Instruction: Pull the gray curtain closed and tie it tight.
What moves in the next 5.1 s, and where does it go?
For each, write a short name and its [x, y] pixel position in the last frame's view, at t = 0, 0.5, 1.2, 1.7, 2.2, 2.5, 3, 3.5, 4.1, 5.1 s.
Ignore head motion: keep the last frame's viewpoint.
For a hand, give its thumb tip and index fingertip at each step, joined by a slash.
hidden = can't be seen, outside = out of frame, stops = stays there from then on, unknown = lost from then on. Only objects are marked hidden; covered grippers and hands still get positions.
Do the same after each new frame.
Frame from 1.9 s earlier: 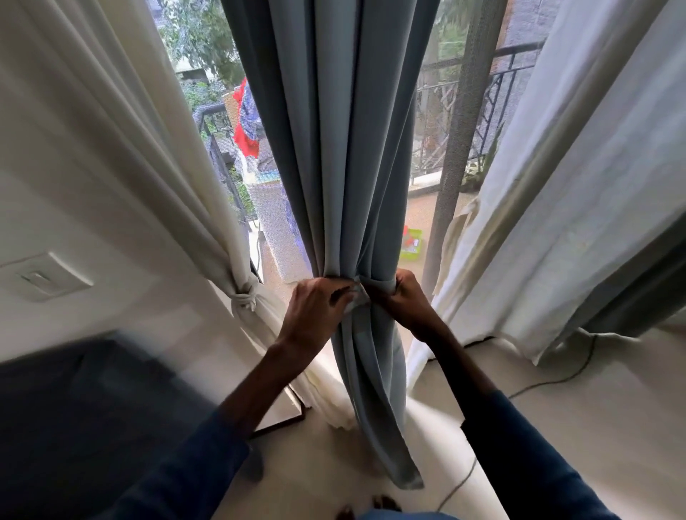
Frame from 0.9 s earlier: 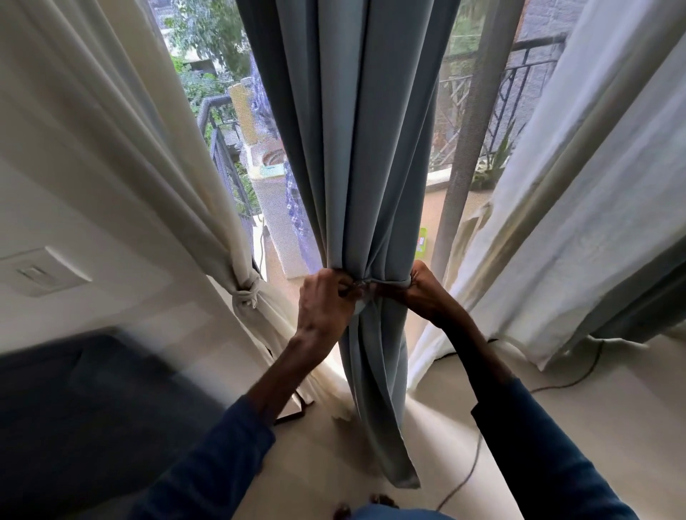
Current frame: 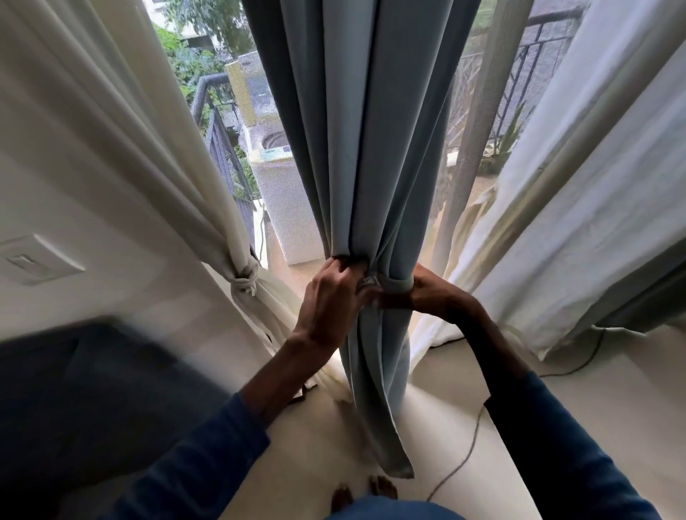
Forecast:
gray curtain: [373, 198] [378, 201] [379, 199] [377, 203] [363, 203] [355, 198] [351, 201] [353, 197] [364, 202] [346, 196]
gray fabric tieback: [381, 283] [386, 283] [388, 285] [394, 286] [390, 285] [383, 282] stops
left hand: [376, 286]/[360, 276] [375, 285]/[358, 292] [384, 295]/[366, 289] [393, 301]/[382, 289] [387, 301]/[396, 264] [381, 300]/[390, 261] [396, 280]/[379, 265] [387, 281]/[381, 271] [386, 275]/[377, 271] [390, 261]/[360, 285]
right hand: [377, 303]/[367, 269] [384, 302]/[376, 267] [383, 297]/[377, 273] [391, 280]/[415, 263] [392, 283]/[391, 269] [402, 274]/[389, 267] [394, 272]/[386, 271] [394, 274]/[384, 277] [406, 277]/[395, 277] [395, 275]/[392, 278]

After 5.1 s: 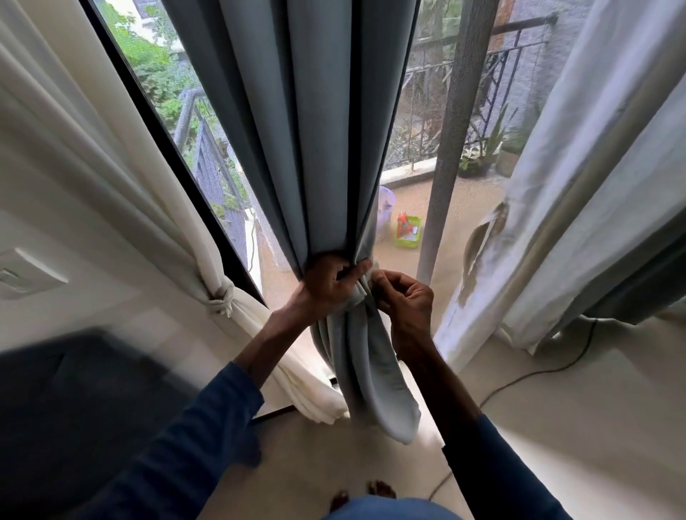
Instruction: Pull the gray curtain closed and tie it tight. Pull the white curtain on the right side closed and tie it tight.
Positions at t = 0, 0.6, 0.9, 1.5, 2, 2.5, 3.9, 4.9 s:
gray curtain: [318, 198] [319, 200] [307, 195] [290, 192] [298, 199] [308, 195] hidden hidden
gray fabric tieback: [362, 284] [364, 289] [362, 286] [344, 298] [346, 299] [359, 288] hidden hidden
left hand: [369, 262]/[340, 285] [367, 294]/[371, 283] [371, 282]/[369, 274] [357, 292]/[352, 278] [362, 285]/[353, 285] [372, 284]/[369, 273] [558, 153]/[580, 127] unknown
right hand: [375, 275]/[372, 278] [366, 275]/[366, 273] [362, 279]/[359, 280] [355, 288]/[353, 293] [363, 292]/[355, 293] [363, 296]/[367, 284] [615, 170]/[635, 117] unknown

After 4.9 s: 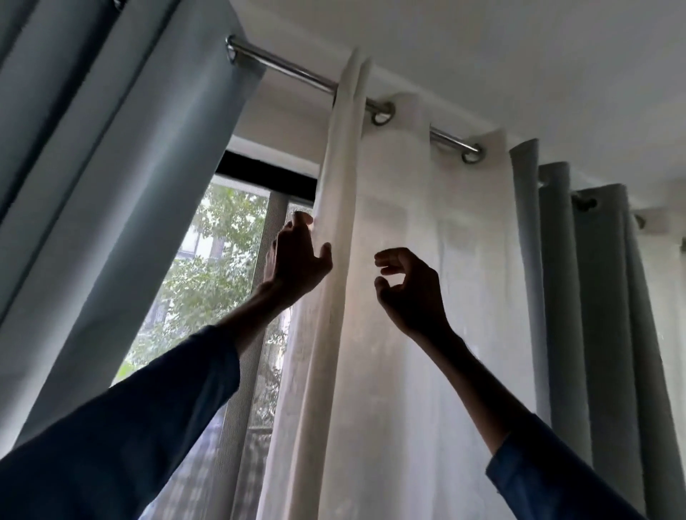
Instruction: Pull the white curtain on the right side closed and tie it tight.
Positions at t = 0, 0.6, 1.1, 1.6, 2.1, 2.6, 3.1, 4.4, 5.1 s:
sheer white curtain: [402, 311] [392, 280] [401, 283] [420, 282] [392, 278] [415, 288] [408, 282] [410, 303] [369, 302]
left hand: [328, 245]/[309, 224] [322, 191]/[310, 190] [334, 196]/[326, 203] [306, 200]/[307, 172] [292, 222]/[304, 230] [343, 247]/[336, 248] [329, 232]/[320, 245] [349, 274]/[338, 277] [334, 276]/[329, 288]
right hand: [380, 280]/[379, 259] [335, 215]/[365, 209] [452, 243]/[455, 261] [345, 223]/[350, 243] [312, 228]/[318, 247] [405, 251]/[424, 242] [370, 231]/[366, 233] [427, 281]/[458, 268] [338, 245]/[351, 266]

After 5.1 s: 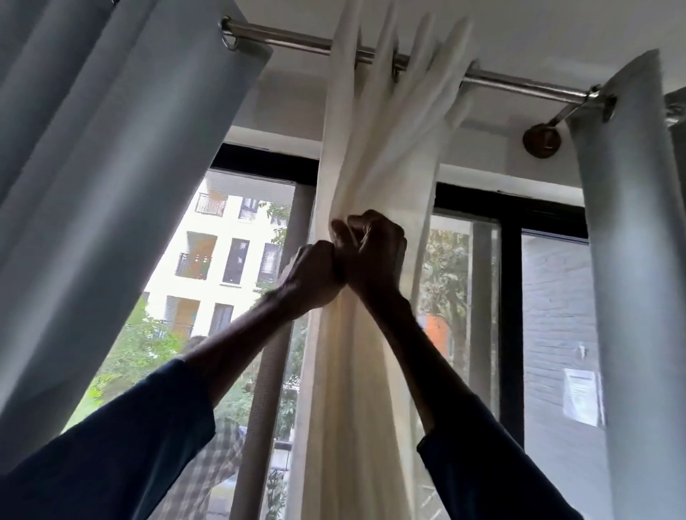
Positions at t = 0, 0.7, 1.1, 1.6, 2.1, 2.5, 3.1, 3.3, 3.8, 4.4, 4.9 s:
sheer white curtain: [370, 289] [380, 323] [371, 349] [347, 469] outside outside outside outside outside outside outside
left hand: [340, 263]/[333, 278] [367, 311]/[343, 279] [360, 347]/[312, 274] [359, 452]/[335, 458] outside outside outside outside outside outside outside
right hand: [338, 222]/[354, 246] [364, 359]/[360, 356] [397, 308]/[421, 330] [349, 413]/[330, 417] outside outside outside outside outside outside outside

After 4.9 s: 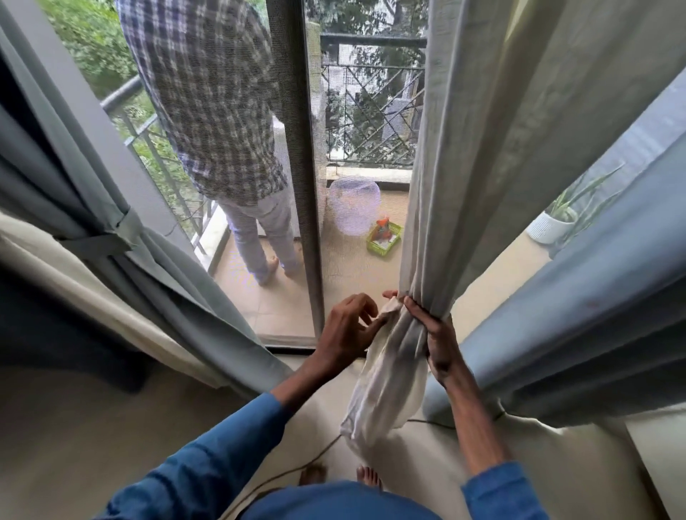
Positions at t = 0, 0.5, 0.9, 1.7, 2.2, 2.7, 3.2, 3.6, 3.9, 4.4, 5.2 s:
sheer white curtain: [472, 198] [467, 197] [433, 199] [435, 198] [426, 200] [402, 219] [402, 223] [419, 229] [440, 232] [401, 203] [412, 203]
white fabric tieback: [386, 312] [375, 303] [366, 291] [426, 310] [418, 330] [372, 314] [340, 321] [374, 337] [423, 334] [415, 321] [373, 290]
left hand: [388, 313]/[372, 313] [359, 312]/[354, 307] [358, 275]/[359, 277] [409, 294]/[411, 296] [415, 280]/[381, 304] [373, 310]/[379, 317] [331, 311]/[334, 316] [369, 312]/[371, 309] [408, 330]/[411, 322] [381, 275]/[360, 290] [375, 299]/[381, 308]
right hand: [406, 299]/[394, 294] [404, 296]/[402, 291] [364, 313]/[363, 320] [399, 304]/[390, 291] [374, 339]/[376, 331] [382, 338]/[403, 307] [360, 336]/[359, 342] [362, 345]/[359, 339] [376, 336]/[381, 325] [436, 352]/[432, 343] [377, 294]/[371, 284]

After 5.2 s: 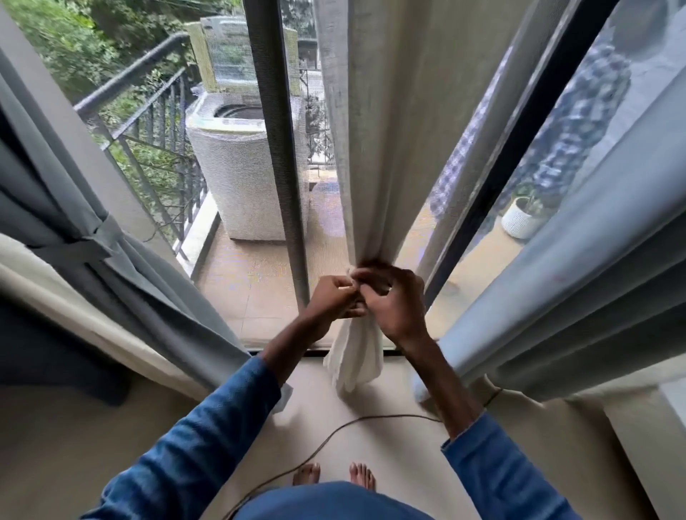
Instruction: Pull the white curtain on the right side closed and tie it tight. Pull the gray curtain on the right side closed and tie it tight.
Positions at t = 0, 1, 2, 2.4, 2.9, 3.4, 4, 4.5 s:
sheer white curtain: [386, 188] [370, 199] hidden hidden hidden hidden hidden hidden
white fabric tieback: [356, 278] [352, 287] [375, 228] hidden hidden hidden hidden hidden
left hand: [359, 290]/[365, 298] [351, 283]/[343, 300] [541, 174]/[563, 170] unknown
right hand: [360, 283]/[354, 274] [366, 298]/[351, 284] [579, 196]/[581, 175] unknown

